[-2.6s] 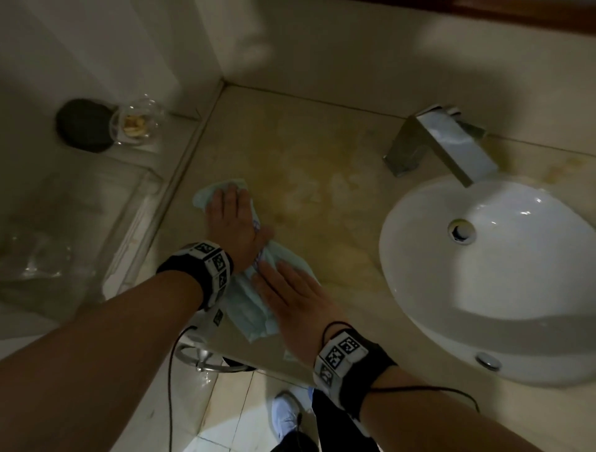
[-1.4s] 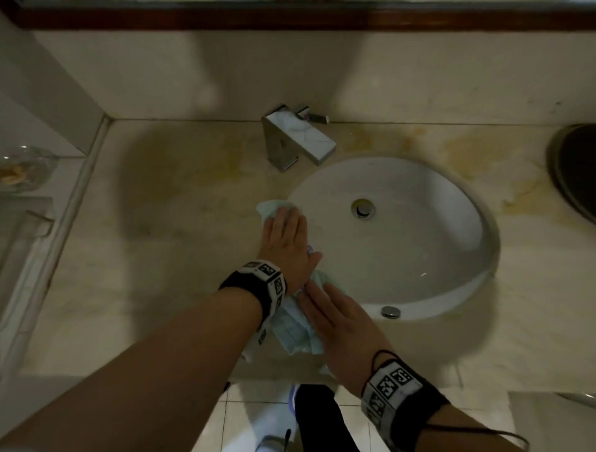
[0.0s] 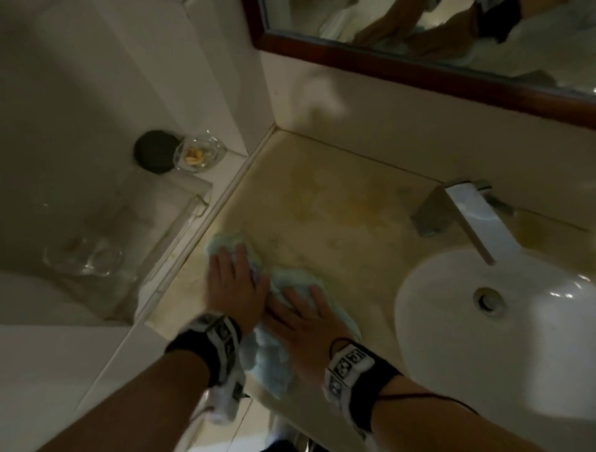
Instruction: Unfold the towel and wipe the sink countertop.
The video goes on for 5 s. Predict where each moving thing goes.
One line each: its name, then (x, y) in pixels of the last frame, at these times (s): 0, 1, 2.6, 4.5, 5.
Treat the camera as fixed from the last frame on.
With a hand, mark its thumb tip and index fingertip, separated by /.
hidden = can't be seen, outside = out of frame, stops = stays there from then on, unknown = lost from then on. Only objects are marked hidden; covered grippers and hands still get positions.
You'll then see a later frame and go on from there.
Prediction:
light blue-green towel: (272, 312) (268, 255) (276, 205) (360, 294) (368, 315)
left hand: (264, 270)/(235, 245) (279, 223)/(261, 203) (292, 160)/(289, 142) (398, 242)/(400, 218) (390, 279)/(376, 272)
right hand: (279, 347)/(258, 305) (258, 287)/(249, 257) (268, 215)/(270, 182) (347, 312)/(357, 270) (361, 345)/(371, 297)

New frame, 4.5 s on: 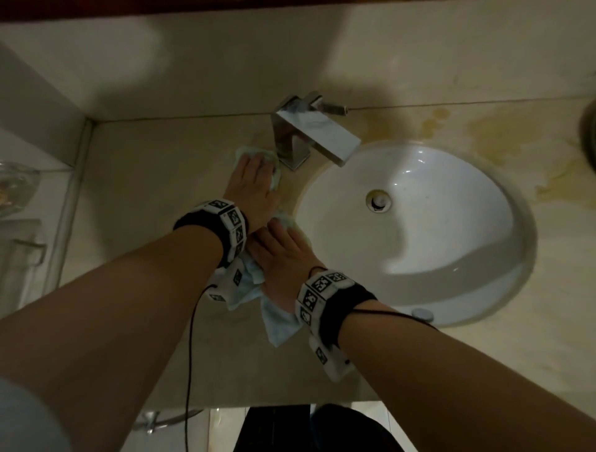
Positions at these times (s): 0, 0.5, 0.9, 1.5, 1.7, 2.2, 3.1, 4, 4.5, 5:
light blue-green towel: (261, 252) (279, 267) (320, 318) (209, 284) (85, 242) (55, 163) (147, 168) (222, 155) (244, 208) (145, 269)
left hand: (273, 186)/(267, 162) (284, 224)/(273, 224) (330, 257)/(321, 245) (106, 218)/(98, 226) outside outside (162, 173)/(129, 153) (245, 163)/(240, 129) (260, 231)/(262, 194) (158, 285)/(140, 254)
right hand: (253, 275)/(244, 231) (280, 297)/(268, 250) (326, 344)/(301, 295) (230, 270)/(185, 256) (116, 186)/(85, 187) (51, 7)/(55, 29) (165, 221)/(155, 183) (236, 200)/(235, 173) (255, 277)/(263, 269) (178, 323)/(173, 306)

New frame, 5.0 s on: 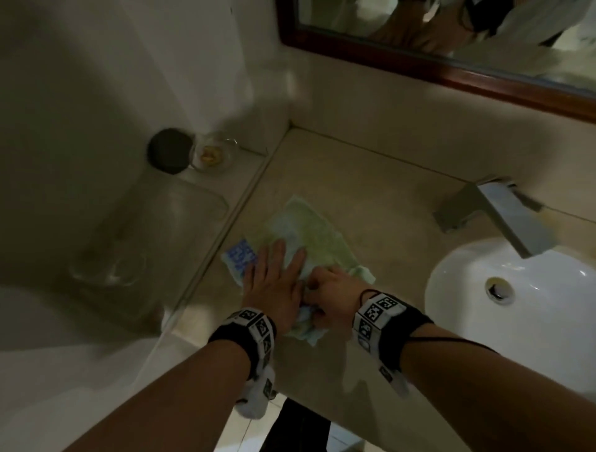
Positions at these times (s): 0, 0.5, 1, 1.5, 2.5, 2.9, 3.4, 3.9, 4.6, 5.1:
light blue-green towel: (298, 261) (315, 184) (399, 194) (430, 196) (412, 208) (446, 250) (435, 261) (346, 328) (257, 307) (363, 346)
left hand: (300, 278)/(298, 246) (323, 186)/(315, 162) (404, 203)/(423, 178) (452, 191)/(477, 185) (422, 205)/(434, 193) (454, 256)/(451, 230) (431, 260)/(440, 242) (330, 337)/(327, 320) (251, 331)/(228, 310) (379, 379)/(345, 320)
right hand: (312, 319)/(305, 301) (329, 217)/(320, 198) (391, 233)/(393, 214) (410, 216)/(411, 210) (400, 247)/(398, 227) (470, 239)/(472, 238) (462, 253)/(459, 239) (359, 335)/(351, 322) (257, 335)/(255, 293) (376, 370)/(372, 347)

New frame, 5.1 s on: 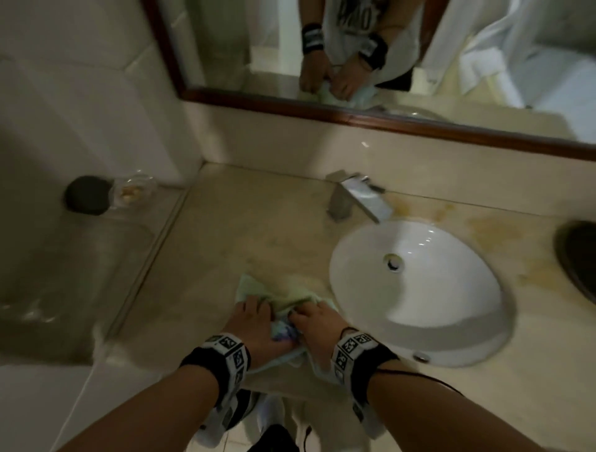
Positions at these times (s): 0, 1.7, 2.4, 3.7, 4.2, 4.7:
light blue-green towel: (284, 322) outside outside (548, 285) (536, 268) (501, 240)
round dark brown tray: (579, 259) (579, 259) (592, 265) outside stops
left hand: (297, 340)/(269, 307) outside outside (583, 301)/(564, 271) (548, 275)/(542, 254) (528, 246)/(517, 226)
right hand: (296, 337)/(293, 322) outside outside outside (552, 268)/(547, 267) (520, 229)/(529, 223)

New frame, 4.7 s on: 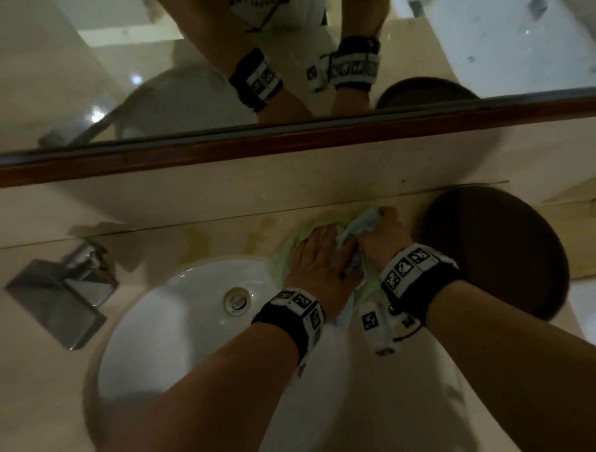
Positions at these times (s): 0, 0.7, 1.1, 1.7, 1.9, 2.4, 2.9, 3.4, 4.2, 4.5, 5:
light blue-green towel: (335, 256) (266, 256) (254, 308) (349, 353) (358, 371) (343, 265) (333, 239) (276, 233) (197, 296) (171, 349) (141, 274)
left hand: (358, 268)/(349, 234) (288, 282)/(270, 248) (250, 345)/(245, 313) (286, 357)/(283, 362) (281, 387)/(272, 387) (316, 278)/(310, 240) (336, 266)/(344, 230) (264, 253)/(279, 231) (180, 328)/(190, 306) (148, 360)/(151, 339) (183, 307)/(137, 278)
right hand: (359, 230)/(376, 213) (268, 239)/(246, 224) (267, 291)/(245, 300) (415, 314)/(410, 295) (428, 354)/(407, 318) (414, 261)/(411, 232) (342, 231)/(373, 209) (282, 232)/(293, 217) (190, 300)/(194, 302) (165, 327)/(143, 324) (156, 307)/(118, 270)

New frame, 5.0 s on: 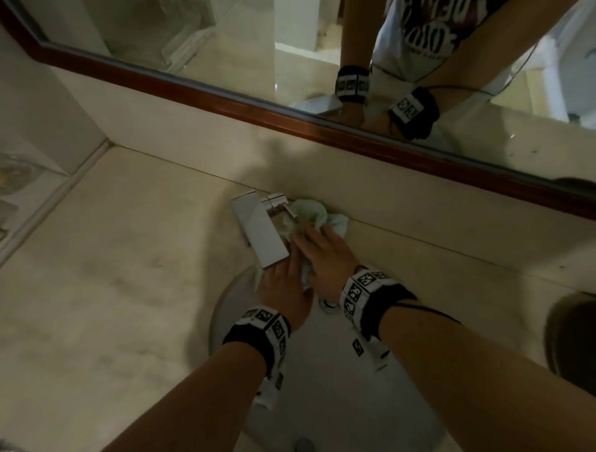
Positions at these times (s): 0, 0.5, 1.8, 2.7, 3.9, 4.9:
light blue-green towel: (303, 238) (338, 242) outside outside (136, 332) outside
left hand: (313, 281)/(292, 239) (356, 275)/(345, 235) outside outside (167, 347)/(160, 305) outside
right hand: (307, 269)/(294, 226) (349, 259)/(343, 224) outside outside (162, 379)/(163, 358) outside

